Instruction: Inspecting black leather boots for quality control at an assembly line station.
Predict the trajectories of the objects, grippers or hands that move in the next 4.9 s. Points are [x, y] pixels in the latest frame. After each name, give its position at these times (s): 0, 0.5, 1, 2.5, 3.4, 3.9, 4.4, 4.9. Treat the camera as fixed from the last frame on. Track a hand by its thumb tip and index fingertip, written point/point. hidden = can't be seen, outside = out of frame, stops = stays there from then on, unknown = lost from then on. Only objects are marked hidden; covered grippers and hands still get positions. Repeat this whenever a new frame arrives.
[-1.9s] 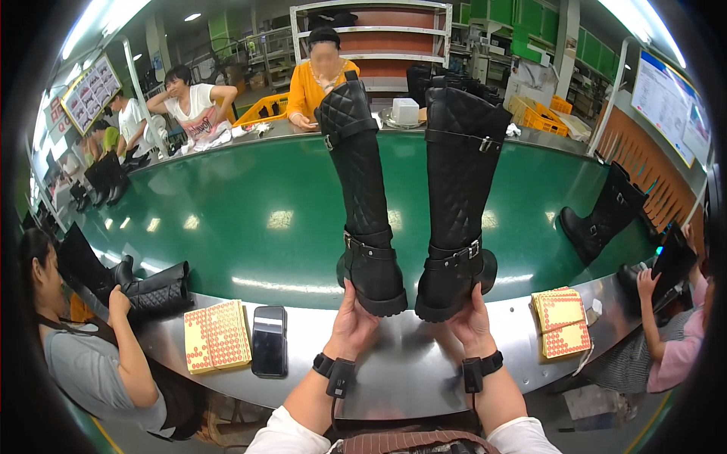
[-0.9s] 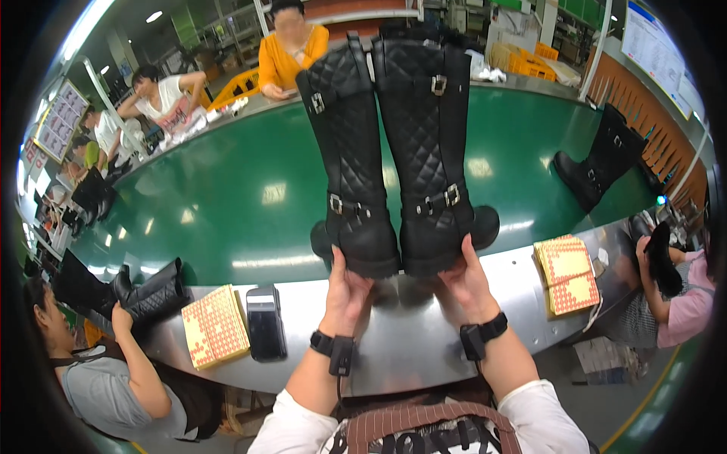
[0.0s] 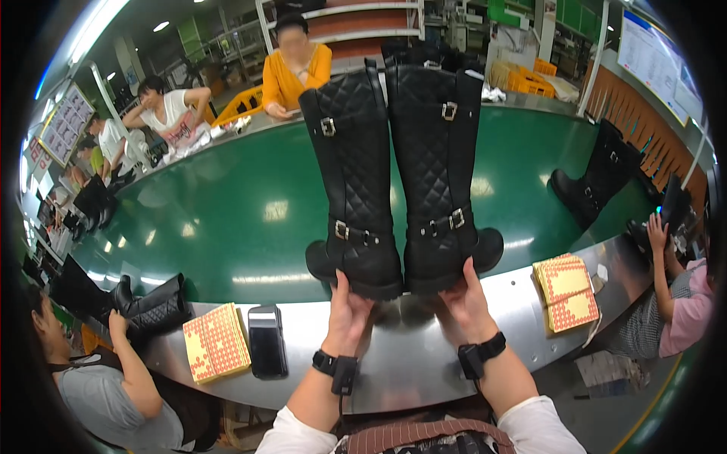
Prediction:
tall black leather boot: [356, 191] [357, 188] [353, 214] [428, 118] [406, 119] [403, 119] [390, 123] [390, 123]
tall black leather boot: [438, 187] [440, 184] [414, 209] [401, 107] [371, 120] [358, 127] stops
left hand: [337, 272]/[346, 257] [338, 273]/[347, 258] [388, 276]/[392, 257] [364, 289]/[377, 288] [366, 294]/[374, 294] [366, 295]/[375, 296] [371, 290]/[380, 291] [406, 274]/[427, 285]
right hand: [471, 258]/[452, 251] [470, 258]/[451, 252] [430, 282]/[450, 246] [395, 123]/[419, 117] [386, 178]/[388, 160] [402, 157]/[403, 146] [411, 231]/[411, 225] [430, 268]/[432, 295]

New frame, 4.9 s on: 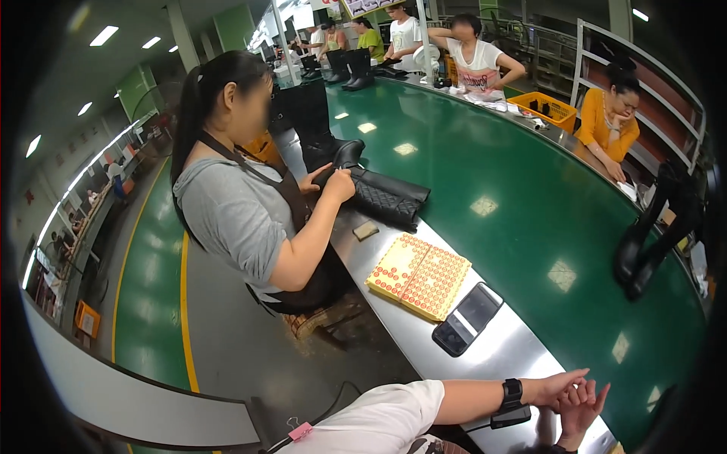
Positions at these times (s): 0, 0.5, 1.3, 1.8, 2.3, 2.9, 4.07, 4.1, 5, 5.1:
left hand: [587, 369]/[587, 390] [582, 375]/[570, 395] [582, 375]/[571, 394] [581, 373]/[570, 387] [574, 363]/[568, 378] [573, 356]/[562, 370] [582, 363]/[576, 378] stops
right hand: [606, 381]/[587, 399] [588, 384]/[580, 391] [588, 383]/[579, 390] [588, 378]/[579, 386] [582, 371]/[574, 369] [581, 368]/[572, 368] [588, 374]/[581, 369] [588, 376]/[581, 371] [587, 368]/[579, 367] [589, 367]/[582, 364]

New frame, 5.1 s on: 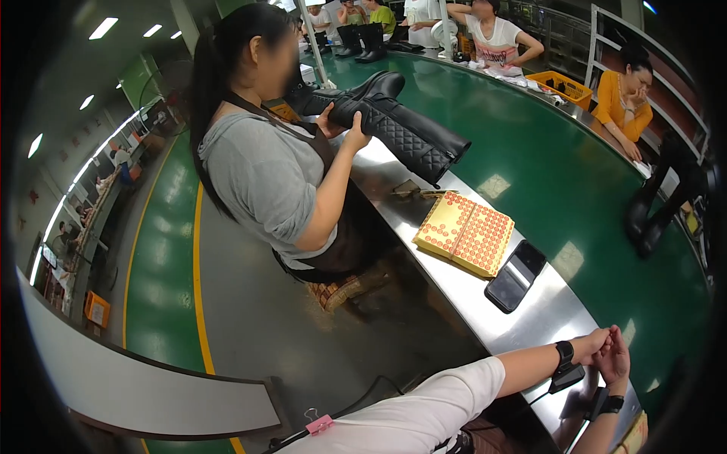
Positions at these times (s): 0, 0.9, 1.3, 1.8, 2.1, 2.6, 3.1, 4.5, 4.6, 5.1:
left hand: [610, 330]/[606, 341] [614, 335]/[605, 348] [613, 334]/[603, 347] [611, 334]/[603, 349] [611, 334]/[604, 350] [611, 334]/[604, 349] [612, 333]/[605, 347] [610, 333]/[602, 346] [611, 331]/[601, 345] [621, 331]/[611, 355]
right hand: [620, 329]/[614, 325] [621, 339]/[613, 334] [621, 338]/[611, 337] [619, 338]/[611, 337] [620, 339]/[611, 338] [619, 340]/[611, 339] [621, 337]/[612, 338] [618, 338]/[610, 333] [618, 338]/[610, 333] [625, 350]/[610, 349]

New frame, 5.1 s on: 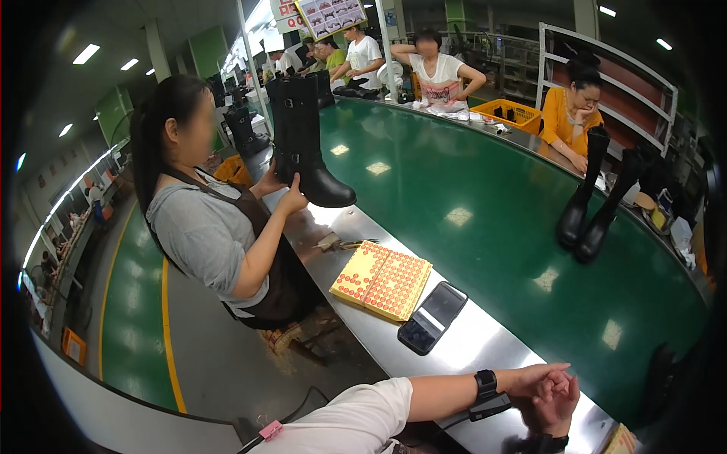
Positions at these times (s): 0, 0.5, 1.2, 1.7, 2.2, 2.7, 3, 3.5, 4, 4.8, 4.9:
left hand: [566, 358]/[556, 384] [560, 363]/[566, 383] [553, 359]/[558, 378] [562, 362]/[565, 384] [558, 369]/[565, 382] [564, 367]/[567, 384] [563, 370]/[568, 384] [563, 366]/[567, 383] [559, 367]/[562, 378] [509, 419]/[509, 426] [507, 420]/[507, 428]
right hand: [575, 375]/[554, 377] [558, 372]/[544, 378] [544, 365]/[528, 373] [549, 378]/[542, 380] [555, 377]/[549, 381] [565, 372]/[557, 374] [564, 374]/[556, 372] [553, 372]/[546, 372] unknown

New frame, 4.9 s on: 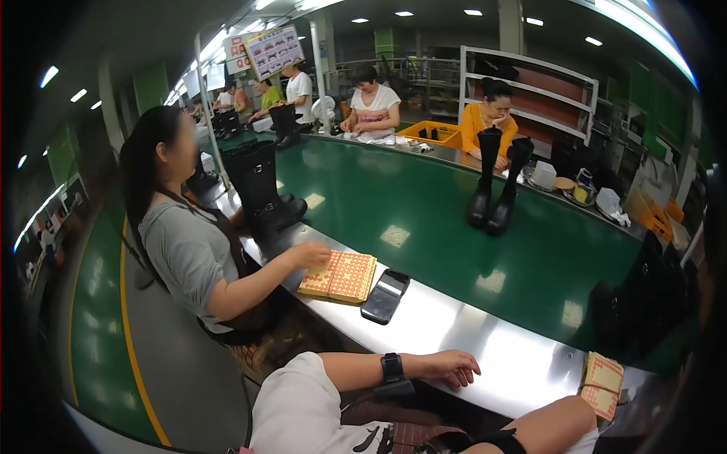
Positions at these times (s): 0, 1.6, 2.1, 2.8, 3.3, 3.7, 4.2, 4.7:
left hand: [474, 364]/[477, 373] [497, 279]/[505, 284] [483, 315]/[490, 323] [500, 303]/[510, 311] [497, 307]/[510, 317] [494, 309]/[508, 317] [499, 308]/[509, 318] [492, 315]/[504, 323]
right hand: outside [477, 387]/[466, 385] [390, 452]/[362, 439] [527, 311]/[519, 293] [498, 312]/[490, 314] [495, 316]/[487, 317] [500, 312]/[491, 315] [491, 318]/[482, 321]

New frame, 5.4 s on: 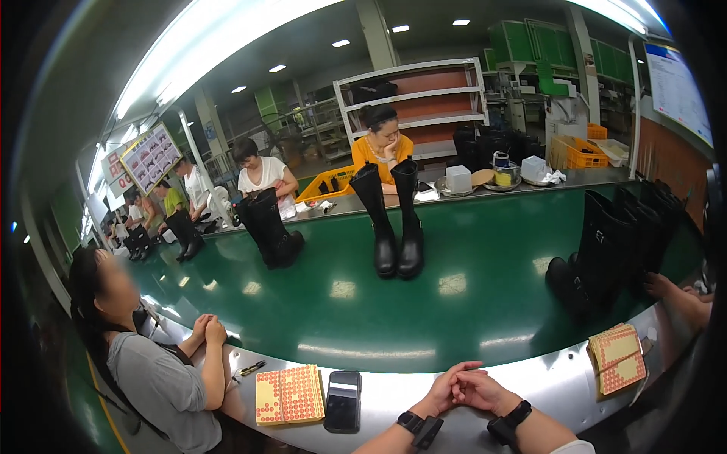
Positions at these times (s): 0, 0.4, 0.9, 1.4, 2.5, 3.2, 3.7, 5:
right hand: [461, 373]/[454, 382] [458, 370]/[451, 381] [457, 374]/[451, 384] [461, 375]/[452, 382] [462, 374]/[456, 383] [483, 369]/[461, 389] [464, 373]/[458, 383] [460, 373]/[459, 390]

